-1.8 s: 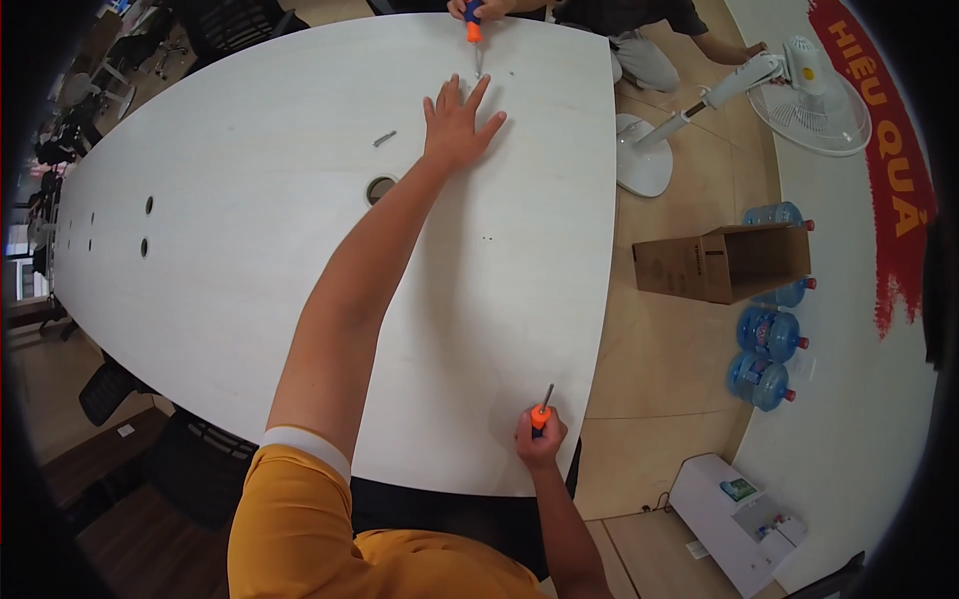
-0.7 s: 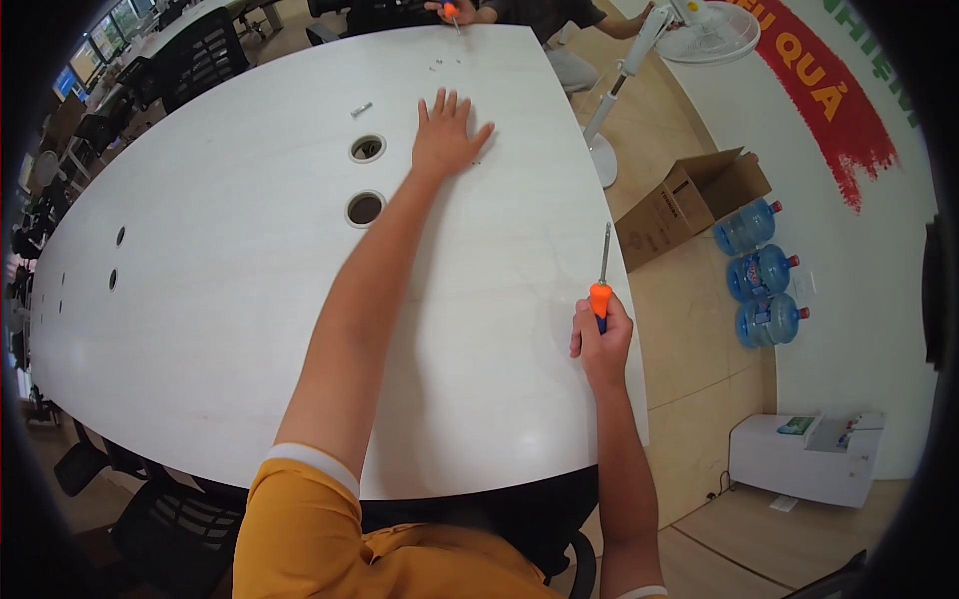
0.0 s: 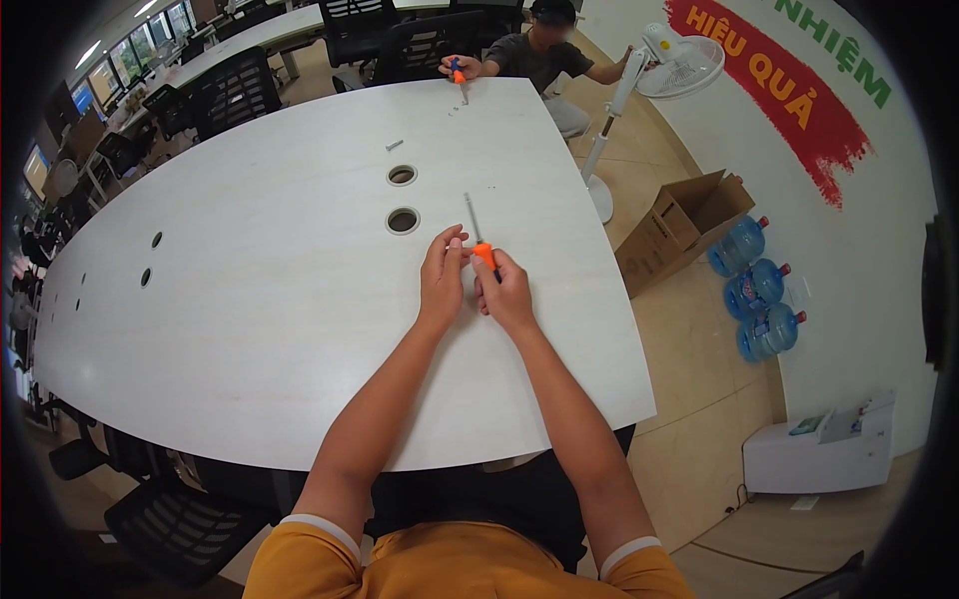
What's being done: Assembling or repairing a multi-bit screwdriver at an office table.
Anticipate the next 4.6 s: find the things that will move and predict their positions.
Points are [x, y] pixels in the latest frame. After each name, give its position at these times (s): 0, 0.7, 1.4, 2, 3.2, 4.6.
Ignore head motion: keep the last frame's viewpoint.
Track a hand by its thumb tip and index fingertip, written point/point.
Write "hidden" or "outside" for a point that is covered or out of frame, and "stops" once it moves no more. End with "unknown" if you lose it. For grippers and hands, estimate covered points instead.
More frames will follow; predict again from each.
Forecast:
orange and blue screwdriver handle: [485, 262] [481, 278] [484, 279] [481, 280] [507, 264] [481, 258]
metal screwdriver shaft: [472, 217] [457, 225] [459, 222] [456, 223] [506, 212] [463, 207]
left hand: [453, 239]/[461, 229] [472, 244]/[491, 257] [472, 244]/[488, 251] [471, 243]/[487, 252] [495, 263]/[507, 252] [471, 238]/[499, 249]
right hand: [478, 259]/[473, 268] [476, 267]/[466, 273] [488, 266]/[470, 270] [485, 265]/[469, 273] [487, 263]/[485, 244] [473, 269]/[472, 254]

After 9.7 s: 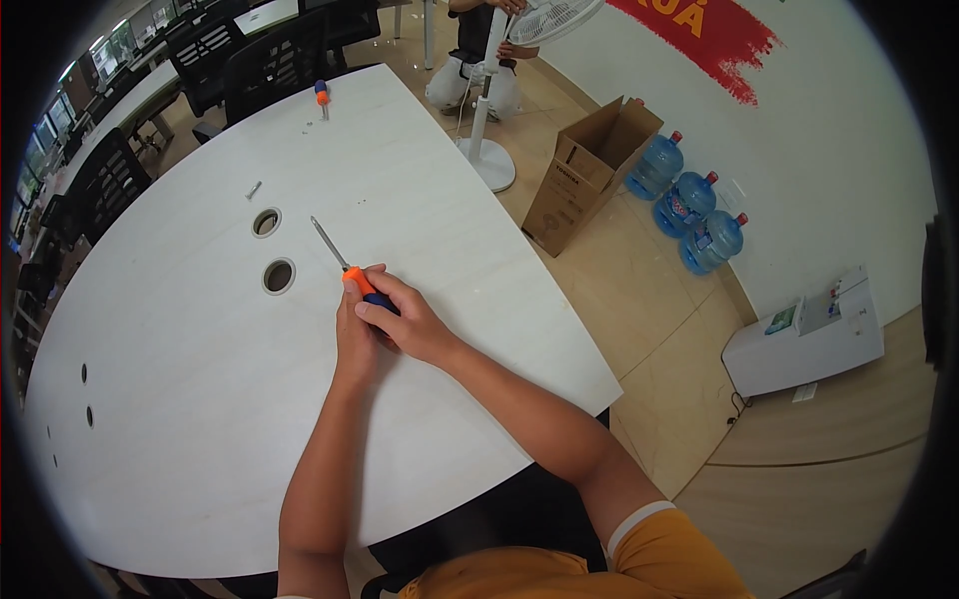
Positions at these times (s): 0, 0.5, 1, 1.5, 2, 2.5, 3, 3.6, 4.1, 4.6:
orange and blue screwdriver handle: [367, 291] [408, 290] [377, 267] [378, 269] [375, 279] [398, 259] [417, 242] [354, 274] [416, 266] [407, 286]
metal screwdriver shaft: [328, 241] [369, 225] [346, 224] [345, 227] [332, 243] [340, 299] [443, 310] [427, 248] [437, 209] [419, 227]
left hand: [343, 275]/[383, 270] [376, 264]/[397, 251] [370, 267]/[377, 247] [370, 265]/[382, 249] [355, 265]/[384, 251] [347, 269]/[380, 251] [366, 265]/[383, 254] [349, 261]/[355, 272] [422, 287]/[401, 278] [420, 282]/[418, 284]
right hand: [361, 309]/[353, 288] [408, 279]/[388, 257] [399, 284]/[381, 251] [395, 293]/[381, 258] [394, 304]/[371, 264] [412, 267]/[402, 230] [435, 235]/[408, 230] [437, 222]/[384, 241] [464, 216]/[427, 221] [427, 242]/[413, 253]

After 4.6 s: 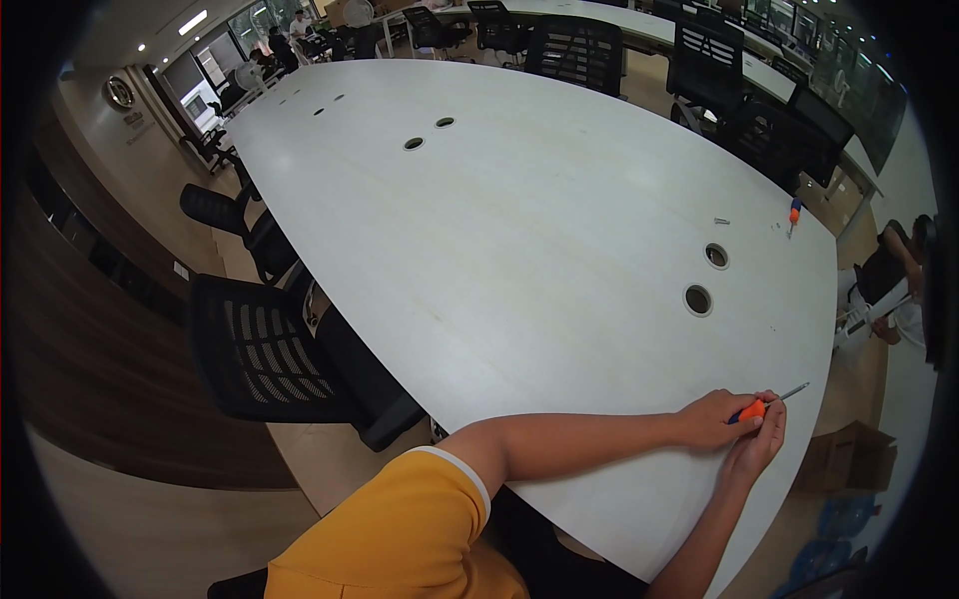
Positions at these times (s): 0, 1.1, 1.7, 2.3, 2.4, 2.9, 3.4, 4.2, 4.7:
orange and blue screwdriver handle: [746, 413] [743, 391] [745, 395] [736, 421] stops
metal screwdriver shaft: [788, 394] [799, 399] [788, 420] [793, 416] stops
left hand: [758, 423]/[748, 419] [755, 392]/[751, 400] [757, 399]/[751, 408] [745, 433]/[760, 408] stops
right hand: [779, 405]/[766, 400] [806, 423]/[809, 399] [811, 428]/[805, 399] [810, 425]/[812, 409] [808, 422]/[810, 404] [804, 414]/[806, 396] stops

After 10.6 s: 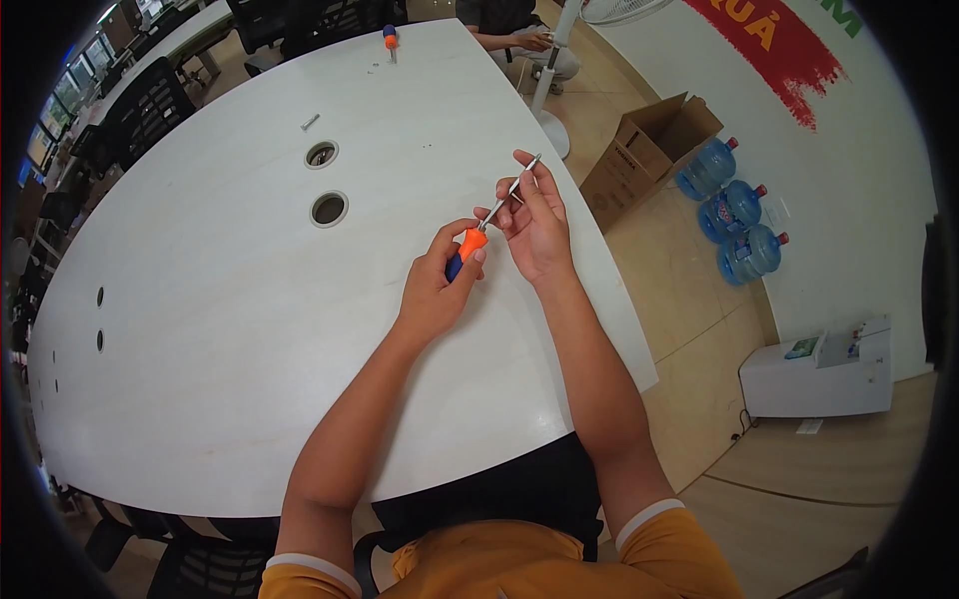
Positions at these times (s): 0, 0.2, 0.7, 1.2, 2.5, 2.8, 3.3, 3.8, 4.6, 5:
orange and blue screwdriver handle: [466, 253] [466, 253] [467, 253] hidden [467, 254] [466, 254] [467, 254] [468, 254] [495, 246] [481, 241]
metal screwdriver shaft: [512, 189] [513, 188] [513, 187] [512, 189] [514, 189] [513, 188] [513, 189] [513, 190] [542, 190] [530, 178]
right hand: [528, 173]/[514, 156] [529, 173]/[514, 157] [529, 172]/[514, 157] [530, 172]/[516, 156] [530, 174]/[516, 157] [530, 172]/[515, 156] [531, 173]/[515, 157] [529, 173]/[514, 157] [559, 171]/[550, 153] [545, 161]/[537, 143]

